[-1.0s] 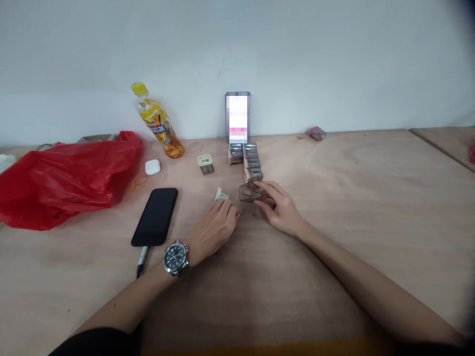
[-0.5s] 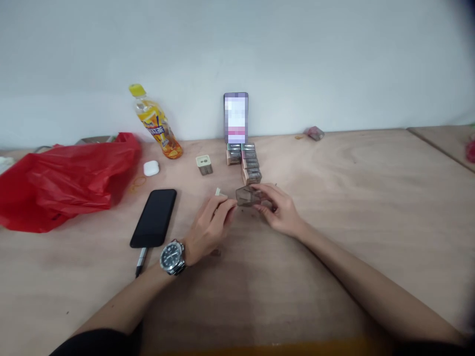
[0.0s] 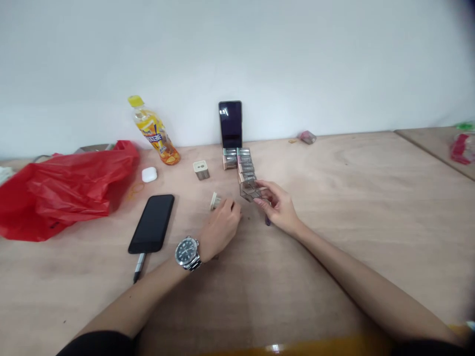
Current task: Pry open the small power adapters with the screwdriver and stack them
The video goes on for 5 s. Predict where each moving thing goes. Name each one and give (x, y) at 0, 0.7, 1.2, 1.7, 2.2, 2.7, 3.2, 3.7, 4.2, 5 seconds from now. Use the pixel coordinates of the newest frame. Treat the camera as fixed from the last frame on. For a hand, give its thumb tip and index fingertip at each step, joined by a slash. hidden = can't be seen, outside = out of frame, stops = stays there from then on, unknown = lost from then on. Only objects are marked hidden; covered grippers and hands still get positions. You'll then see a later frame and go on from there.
smoky transparent adapter shell: (251, 191) (254, 193) (252, 189) (254, 193) (249, 191) (250, 189) (239, 205) stops
cream adapter insert: (215, 202) (215, 202) (215, 202) (215, 202) (215, 202) (215, 202) (220, 201) (217, 205) (227, 217) (229, 223)
left hand: (241, 214)/(239, 215) (244, 194)/(249, 190) (251, 219)/(249, 220) (247, 186)/(249, 189) (228, 117)/(228, 120) (229, 147)/(229, 152) (215, 208)/(219, 196) (216, 210)/(218, 196) (224, 226)/(227, 205) (221, 226)/(233, 213)
right hand: (256, 200)/(255, 184) (256, 199)/(255, 183) (257, 197)/(256, 181) (255, 200)/(253, 184) (255, 199)/(253, 184) (255, 200)/(254, 180) (246, 216)/(242, 198) (244, 220)/(241, 196) (241, 224)/(233, 208) (242, 230)/(234, 219)

